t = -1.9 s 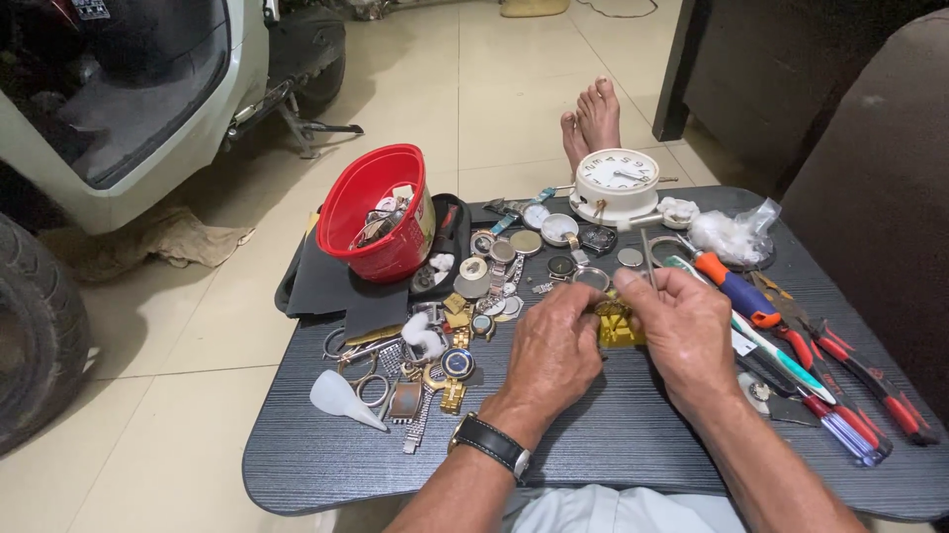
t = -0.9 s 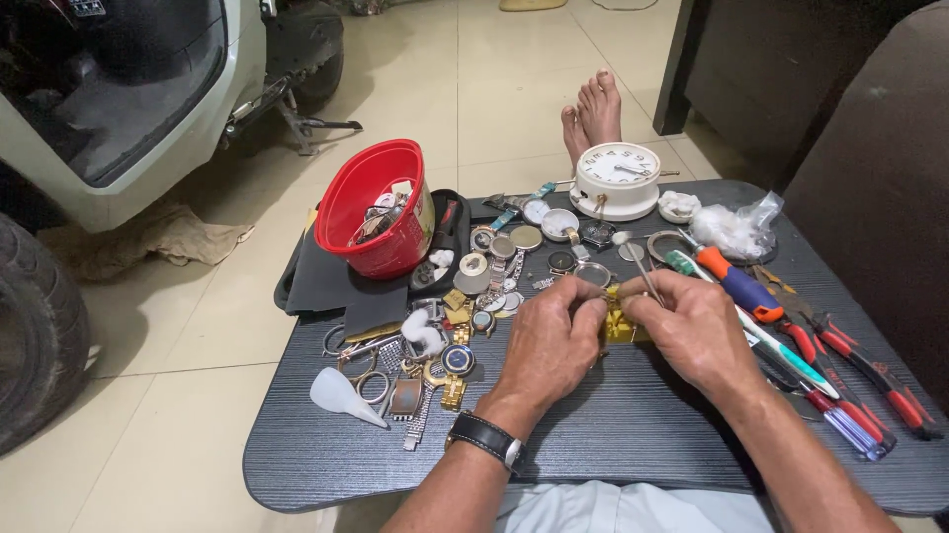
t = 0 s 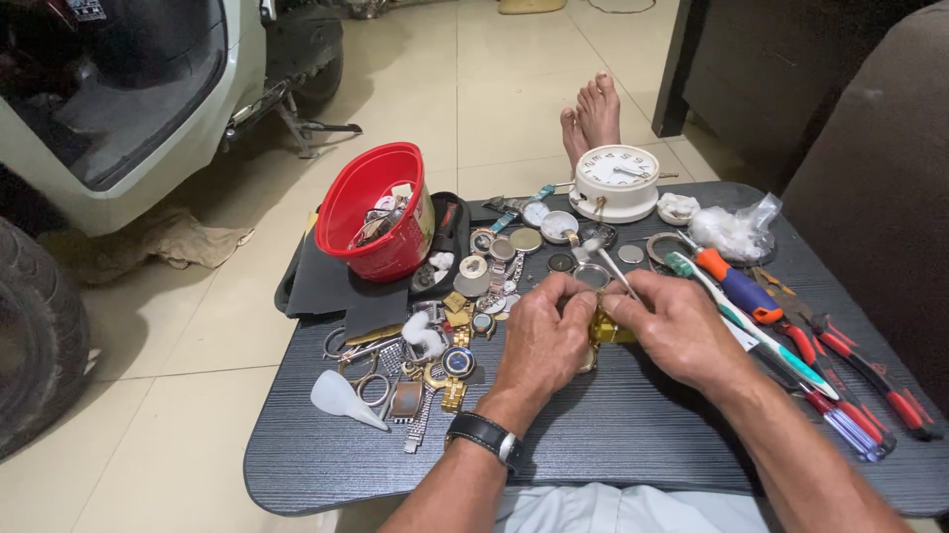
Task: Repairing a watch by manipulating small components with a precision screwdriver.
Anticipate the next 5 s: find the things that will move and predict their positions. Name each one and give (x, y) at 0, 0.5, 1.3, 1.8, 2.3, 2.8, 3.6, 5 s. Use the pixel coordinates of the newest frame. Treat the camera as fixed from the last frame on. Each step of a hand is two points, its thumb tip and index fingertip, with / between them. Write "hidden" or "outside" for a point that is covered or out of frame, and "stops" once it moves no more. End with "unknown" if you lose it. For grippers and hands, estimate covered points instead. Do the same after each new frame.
small watchmaker's hammer: (626, 284) (633, 285) (639, 286) (645, 284) (647, 284) (646, 286) stops
right hand: (611, 309)/(605, 307) (613, 307)/(603, 300) (618, 309)/(616, 294) (620, 302)/(613, 290) (623, 300)/(616, 294) (623, 299)/(610, 287) (619, 300)/(610, 290) (615, 303)/(609, 296)

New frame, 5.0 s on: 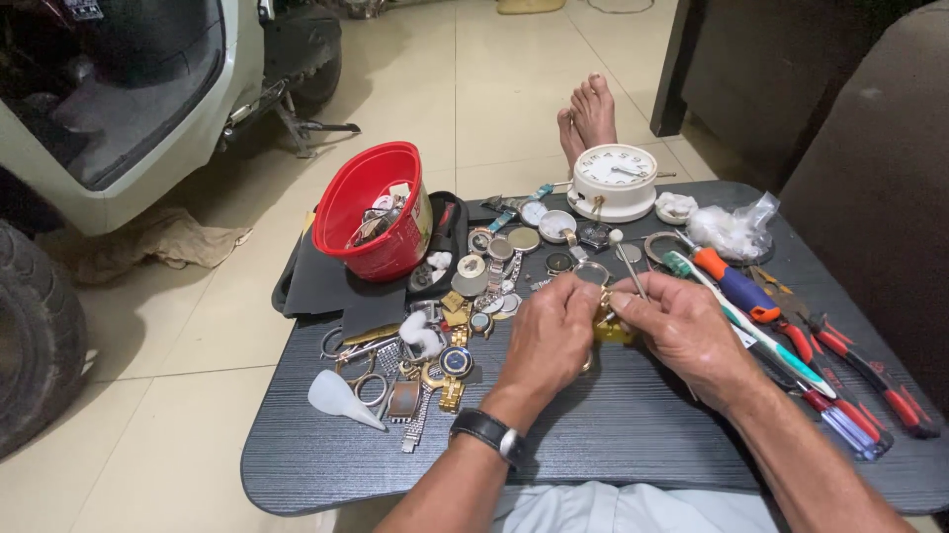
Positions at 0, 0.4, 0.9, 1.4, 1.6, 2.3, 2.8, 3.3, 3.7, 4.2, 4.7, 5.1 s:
small watchmaker's hammer: (639, 287) (642, 285) (644, 285) (673, 283) (661, 281) (656, 284) (670, 293) (667, 290) (655, 295) (651, 275) stops
thin silver pin punch: hidden hidden hidden hidden hidden hidden hidden (651, 373) (656, 457) stops
left hand: (586, 293)/(596, 310) (591, 297)/(595, 292) (587, 293)/(604, 277) (589, 297)/(598, 277) (591, 296)/(598, 280) (601, 306)/(601, 294) (586, 295)/(588, 290) (580, 293)/(581, 283) (582, 292)/(582, 283) (580, 291)/(583, 283) stops
right hand: (612, 299)/(606, 292) (622, 301)/(613, 291) (615, 299)/(608, 284) (629, 284)/(637, 280) (629, 287)/(629, 276) (614, 289)/(624, 278) (642, 311)/(633, 309) (658, 299)/(639, 305) (661, 317)/(667, 296) (655, 296)/(654, 291) (657, 297)/(662, 288) (660, 299)/(662, 286)

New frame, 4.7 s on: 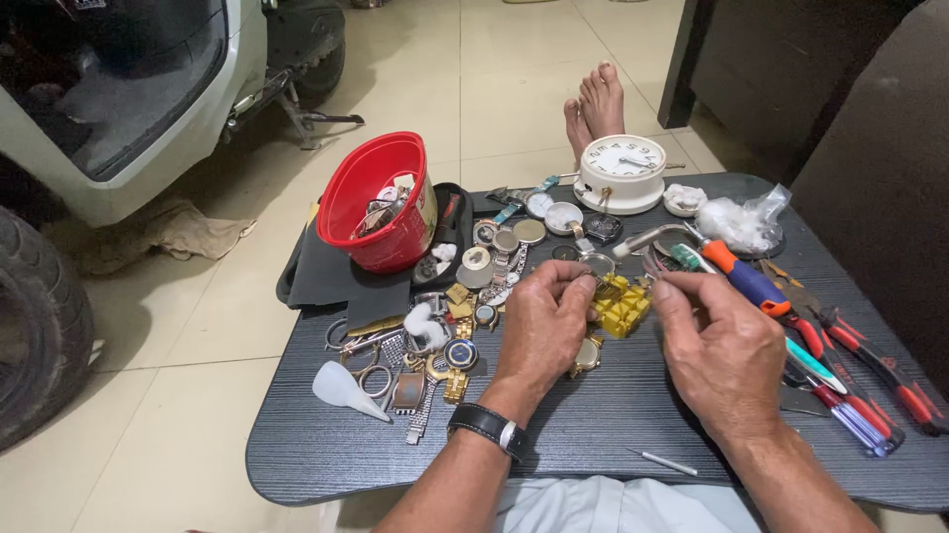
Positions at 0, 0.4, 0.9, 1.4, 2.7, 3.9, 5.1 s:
right hand: (666, 291)/(670, 282) (668, 293)/(671, 280) (612, 287)/(613, 282) (631, 277)/(627, 284) (619, 283)/(621, 286) stops

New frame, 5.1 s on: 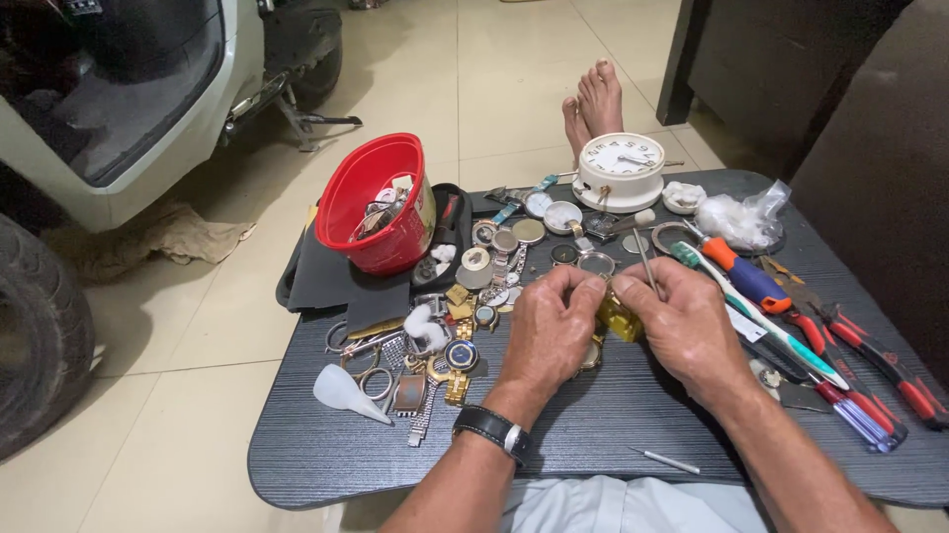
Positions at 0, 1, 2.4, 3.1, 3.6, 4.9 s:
small watchmaker's hammer: (651, 274) (699, 277) (660, 379) (660, 394) (660, 412) (661, 342)
gold metal watch band: (609, 295) (590, 284) (565, 263) stops
thin silver pin punch: (667, 460) (667, 460) (682, 463) (738, 494) hidden (642, 352)
left hand: (596, 287)/(605, 296) (578, 276)/(583, 277) (550, 264)/(560, 268) (553, 264)/(562, 270) stops
right hand: (623, 286)/(618, 288) (652, 291)/(691, 322) (646, 458)/(691, 425) (654, 446)/(684, 444) (660, 477)/(685, 460) (654, 365)/(673, 383)

